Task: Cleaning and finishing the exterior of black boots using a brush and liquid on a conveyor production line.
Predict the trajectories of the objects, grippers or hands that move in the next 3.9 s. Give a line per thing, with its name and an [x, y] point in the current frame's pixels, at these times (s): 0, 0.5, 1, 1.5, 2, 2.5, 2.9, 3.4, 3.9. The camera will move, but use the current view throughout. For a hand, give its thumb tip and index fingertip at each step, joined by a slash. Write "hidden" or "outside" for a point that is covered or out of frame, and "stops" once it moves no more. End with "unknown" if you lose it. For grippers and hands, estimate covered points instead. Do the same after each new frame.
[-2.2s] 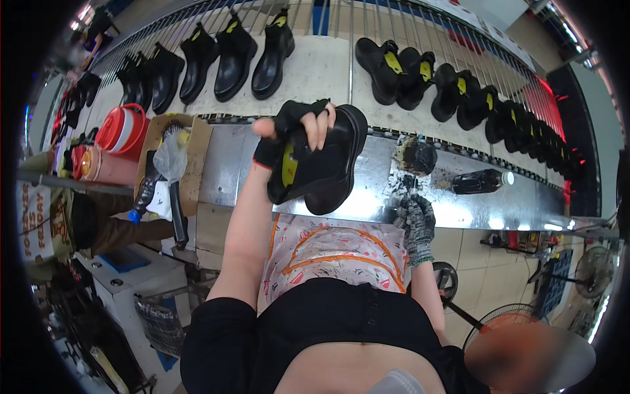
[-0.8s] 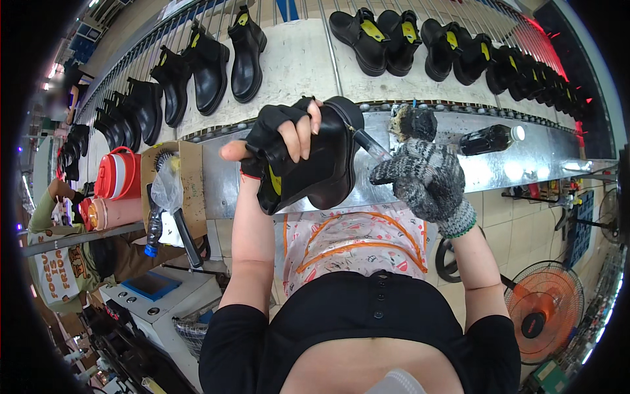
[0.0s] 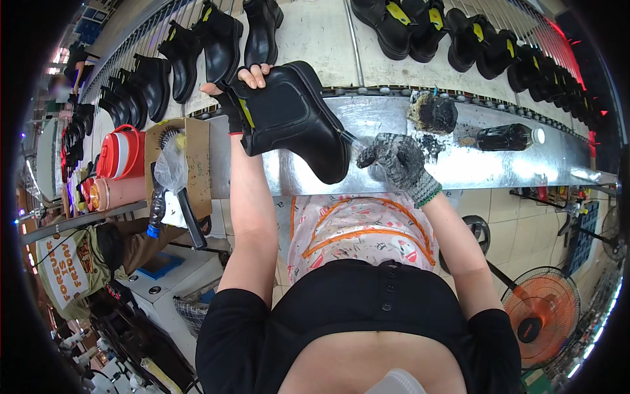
black ankle boot with yellow insole: [293, 118] [293, 118] [305, 119] [317, 132] [339, 154] [343, 154] [340, 157] [344, 156] [349, 154]
clear syringe applicator: [355, 142] [368, 158] [386, 158] [403, 147] [399, 145] [392, 155] [381, 170] [390, 184] [407, 206]
left hand: [199, 91]/[252, 90] [199, 84]/[248, 77] [235, 75]/[246, 74] [275, 115]/[247, 111] [318, 179]/[286, 159] [331, 194]/[301, 172] [323, 202]/[305, 179] [333, 207]/[322, 186] [340, 193]/[334, 180]
right hand: [374, 153]/[368, 160] [384, 154]/[371, 167] [411, 143]/[387, 160] [407, 146]/[400, 144] [403, 150]/[396, 145] [406, 148]/[386, 158] [394, 167]/[382, 174] [421, 163]/[400, 183] [420, 226]/[412, 228]

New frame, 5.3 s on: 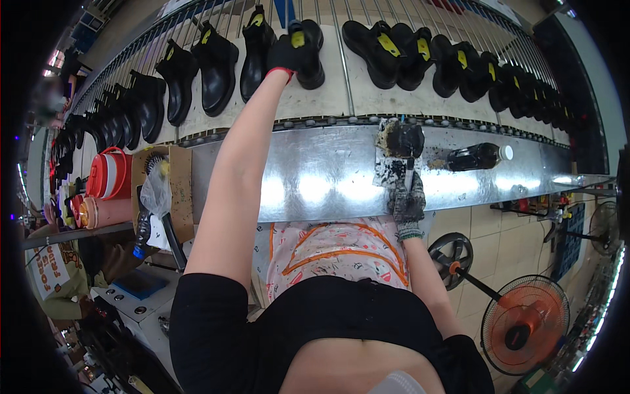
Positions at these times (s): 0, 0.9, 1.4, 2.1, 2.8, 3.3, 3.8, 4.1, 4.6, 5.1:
black ankle boot with yellow insole: [255, 51] [258, 62] [276, 140] [284, 170] [283, 183] [289, 185] [290, 186] [283, 178] [264, 155] [260, 153]
clear syringe applicator: [408, 175] [410, 181] [408, 172] [418, 173] [397, 173] [359, 166] [357, 163] [346, 157] [313, 150] [309, 165]
left hand: [312, 46]/[293, 42] [266, 80]/[246, 70] [279, 183]/[255, 156] [269, 91]/[301, 111] [217, 127]/[262, 175] [227, 130]/[272, 181] [230, 131]/[274, 183] [223, 121]/[269, 167] [198, 107]/[233, 137] [191, 109]/[224, 130]
right hand: [398, 184]/[412, 172] [401, 190]/[411, 180] [397, 181]/[415, 166] [416, 178]/[421, 165] [408, 197]/[403, 187] [363, 222]/[363, 192] [361, 216]/[360, 190] [355, 197]/[350, 182] [322, 179]/[316, 173] [321, 181]/[315, 182]

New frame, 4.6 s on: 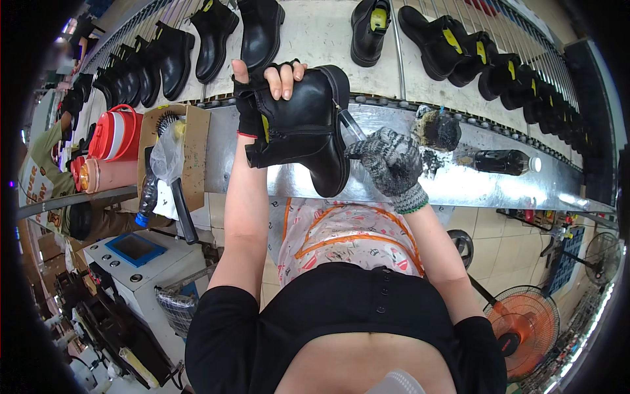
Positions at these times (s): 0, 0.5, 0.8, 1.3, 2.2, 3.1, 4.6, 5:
black ankle boot with yellow insole: [303, 123] [295, 121] [297, 119] [306, 118] [314, 128] [349, 166] [363, 155] [354, 148]
clear syringe applicator: [352, 126] [343, 141] [355, 158] [374, 170] [403, 162] [397, 174] [421, 215] [451, 196]
left hand: [232, 62]/[269, 100] [221, 65]/[257, 91] [224, 63]/[259, 84] [229, 53]/[273, 63] [268, 93]/[241, 85] [337, 206]/[316, 172] [345, 178]/[353, 173] [328, 165]/[342, 161]
right hand: [359, 158]/[352, 151] [355, 161]/[348, 161] [369, 171]/[364, 170] [391, 169]/[378, 170] [404, 160]/[403, 159] [412, 172]/[399, 176] [443, 236]/[419, 238] [463, 199]/[458, 181]

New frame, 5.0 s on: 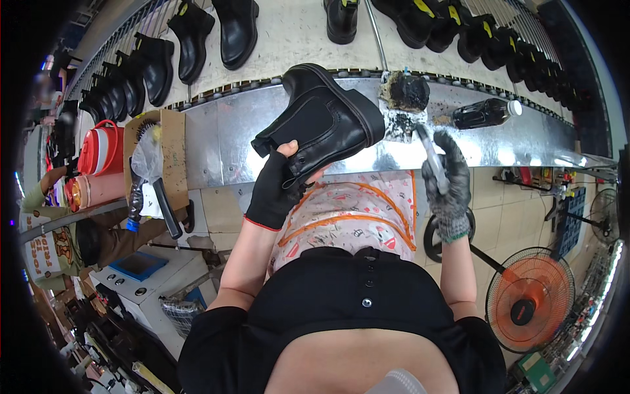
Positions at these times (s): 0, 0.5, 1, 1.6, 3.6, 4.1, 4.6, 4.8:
black ankle boot with yellow insole: [320, 120] [315, 3] [322, 6] stops
clear syringe applicator: [431, 156] [405, 142] [403, 141] [404, 138] [385, 155] [389, 159] [389, 245] [383, 262]
syringe plunger: hidden hidden hidden hidden hidden [415, 162] [410, 249] [411, 268]
left hand: [294, 139]/[311, 136] [288, 20]/[285, 19] [302, 38]/[284, 32] [386, 128]/[375, 126] [369, 170]/[380, 155] [371, 165]/[371, 146] [371, 257]/[368, 226] [360, 275]/[365, 241]
right hand: [445, 157]/[437, 140] [398, 149]/[405, 139] [395, 150]/[406, 139] [396, 147]/[406, 139] [381, 171]/[391, 144] [415, 180]/[422, 149] [416, 271]/[410, 231] [422, 277]/[421, 234]

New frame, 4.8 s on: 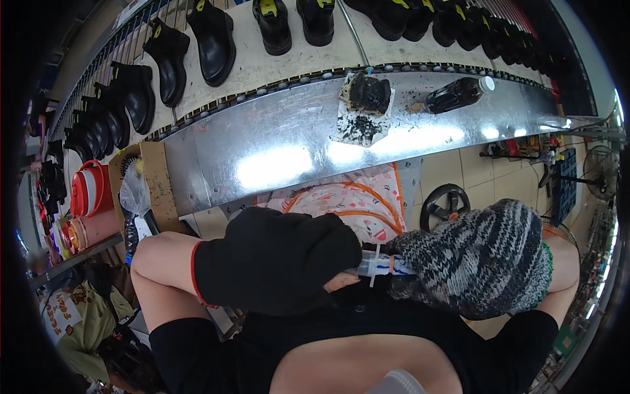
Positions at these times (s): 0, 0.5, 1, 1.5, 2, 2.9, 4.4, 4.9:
clear syringe applicator: [366, 264] [307, 141] [315, 120] [330, 126] [326, 119] [290, 127] stops
syringe plunger: [397, 265] [445, 157] [374, 130] hidden hidden hidden hidden [383, 132]
left hand: [346, 280]/[344, 248] [290, 171]/[287, 149] [321, 130]/[312, 115] [334, 133]/[327, 118] [339, 135]/[318, 91] [309, 132]/[305, 130] [300, 127]/[298, 127] [313, 122]/[315, 121]
right hand: [409, 272]/[402, 230] [449, 171]/[438, 147] [381, 136]/[381, 124] [365, 122]/[371, 90] [337, 136]/[335, 114] [340, 129]/[338, 110] [339, 132]/[335, 111] [321, 155]/[321, 133]

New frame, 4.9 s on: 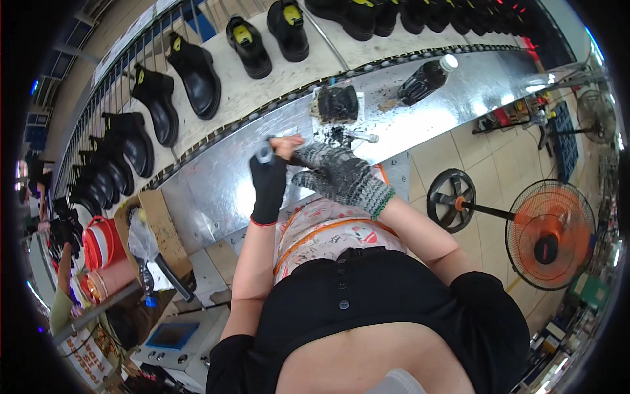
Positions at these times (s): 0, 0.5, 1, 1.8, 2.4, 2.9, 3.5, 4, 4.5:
clear syringe applicator: [266, 154] [245, 154] [241, 162] [268, 158] [287, 142] [302, 138] stops
plastic bottle of black liquid: [425, 81] [433, 81] [396, 113] [305, 148] [331, 117] [326, 116] [324, 112] [326, 106] [327, 106]
white bottle cap: [449, 63] [451, 67] [441, 64] [251, 144] [281, 146] hidden hidden hidden hidden
left hand: [288, 144]/[291, 142] [261, 144]/[263, 154] [265, 151]/[277, 136] [275, 145]/[263, 124] [297, 149]/[294, 126] [309, 147]/[299, 114] [309, 142]/[298, 113] [308, 139]/[297, 113] [306, 139]/[294, 108]
right hand: [302, 174]/[300, 152] [420, 80]/[456, 74] [408, 103]/[395, 79] [294, 179]/[288, 125] [332, 138]/[315, 94] [333, 125]/[305, 86] [331, 117]/[304, 81] [331, 113]/[304, 76] [334, 112]/[304, 77]

